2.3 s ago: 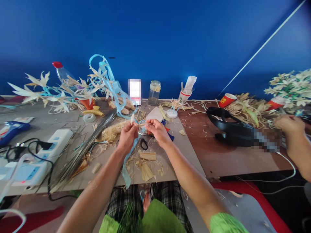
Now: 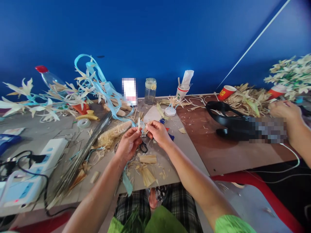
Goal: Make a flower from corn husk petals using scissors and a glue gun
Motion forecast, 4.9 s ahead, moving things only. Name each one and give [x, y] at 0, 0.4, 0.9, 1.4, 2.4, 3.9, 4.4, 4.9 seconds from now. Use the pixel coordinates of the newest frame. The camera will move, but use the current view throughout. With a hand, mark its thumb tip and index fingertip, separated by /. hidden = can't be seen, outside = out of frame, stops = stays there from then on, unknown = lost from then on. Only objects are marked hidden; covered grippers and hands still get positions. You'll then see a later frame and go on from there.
corn husk flower on a stem with blue tape: [139, 126] [142, 127] [144, 129] [144, 130] [143, 130] [138, 127] stops
left hand: [141, 132]/[140, 131] [144, 134]/[142, 134] [146, 137]/[143, 137] [147, 137]/[144, 137] [146, 136]/[143, 136] [144, 133]/[141, 135] stops
right hand: [146, 126]/[148, 128] [146, 127]/[148, 129] [146, 128]/[148, 131] [147, 129]/[148, 132] [146, 129]/[147, 131] [141, 131]/[145, 137] [141, 130]/[143, 134] [156, 116]/[158, 122]

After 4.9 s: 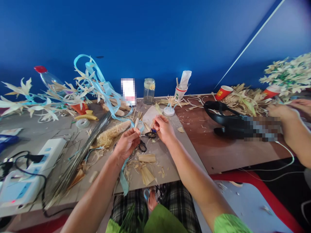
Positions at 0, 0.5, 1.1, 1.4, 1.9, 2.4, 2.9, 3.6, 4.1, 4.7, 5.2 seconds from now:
corn husk flower on a stem with blue tape: [137, 126] [137, 127] [143, 127] [144, 128] [143, 130] [143, 130] [143, 130] [140, 129] [136, 125] [132, 124] [130, 124]
blue glue gun: [155, 130] [155, 130] [155, 130] [155, 130] [155, 130] [155, 130] [155, 130] [155, 130] [155, 130] [157, 128] [161, 125]
left hand: [142, 132]/[139, 133] [140, 130]/[142, 130] [143, 132]/[141, 132] [144, 133]/[143, 130] [144, 134]/[143, 132] [145, 134]/[144, 131] [145, 133]/[143, 132] [143, 132]/[140, 132] [138, 130]/[136, 130] [134, 131]/[133, 130] [133, 131]/[132, 129]
right hand: [155, 115]/[157, 121] [150, 119]/[152, 123] [149, 120]/[150, 124] [149, 120]/[150, 124] [148, 121]/[149, 125] [149, 120]/[150, 124] [149, 120]/[150, 124] [157, 115]/[157, 121] [155, 117]/[156, 119] [161, 135]/[165, 126] [162, 130]/[163, 130]

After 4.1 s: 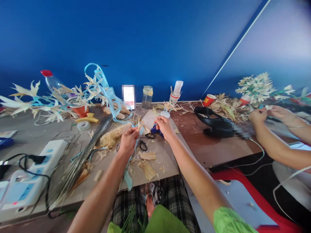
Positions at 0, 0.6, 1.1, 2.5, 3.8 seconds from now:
right hand: [156, 118]/[156, 121] [160, 135]/[163, 128] [161, 131]/[161, 131] [153, 133]/[151, 135] [153, 133]/[153, 138]

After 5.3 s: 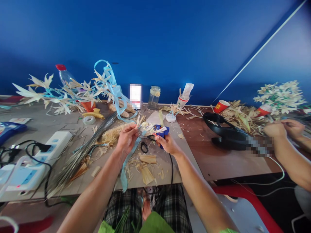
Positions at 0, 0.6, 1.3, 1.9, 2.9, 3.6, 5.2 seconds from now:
corn husk flower on a stem with blue tape: [138, 124] [139, 123] [142, 124] [143, 125] [144, 127] [142, 126] [147, 130]
blue glue gun: [162, 132] [165, 129] [171, 136] stops
left hand: [140, 128]/[138, 127] [140, 129]/[137, 127] [142, 130]/[141, 129] [144, 130]/[144, 130] [144, 133]/[145, 134] [145, 131]/[145, 130] [147, 135]/[146, 137]
right hand: [157, 135]/[156, 139] [159, 132]/[161, 131] [149, 131]/[147, 130] [144, 127]/[145, 128] [143, 129]/[144, 132] [143, 130]/[144, 131] unknown

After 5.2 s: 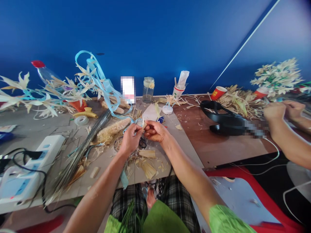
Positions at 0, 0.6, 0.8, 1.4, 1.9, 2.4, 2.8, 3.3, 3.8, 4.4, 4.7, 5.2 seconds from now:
corn husk flower on a stem with blue tape: [143, 125] [140, 124] [137, 123] [137, 123] [133, 123] [134, 121] [131, 121] [131, 122] [130, 122] [132, 122] stops
piece of dried corn husk: hidden [147, 125] [147, 125] [147, 122] [146, 121] [144, 119] [139, 122] [140, 123] [139, 124] [142, 124] stops
left hand: [143, 131]/[142, 133] [143, 129]/[141, 130] [140, 128]/[137, 130] [139, 127]/[140, 129] [137, 127]/[136, 129] [137, 126]/[139, 124] [140, 126]/[139, 125] [141, 128]/[137, 126] [141, 128]/[137, 128] [142, 127]/[139, 127] stops

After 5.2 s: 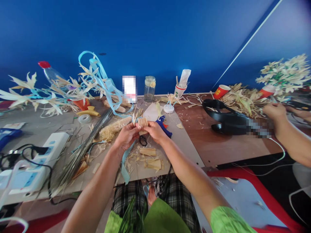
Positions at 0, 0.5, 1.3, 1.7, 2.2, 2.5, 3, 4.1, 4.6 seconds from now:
right hand: [139, 127]/[138, 126] [141, 126]/[140, 127] [142, 123]/[143, 119] [142, 125]/[142, 127] [145, 121]/[145, 122] [151, 116]/[151, 117] [145, 121]/[144, 122] [145, 139]/[147, 131] [150, 141]/[149, 133]

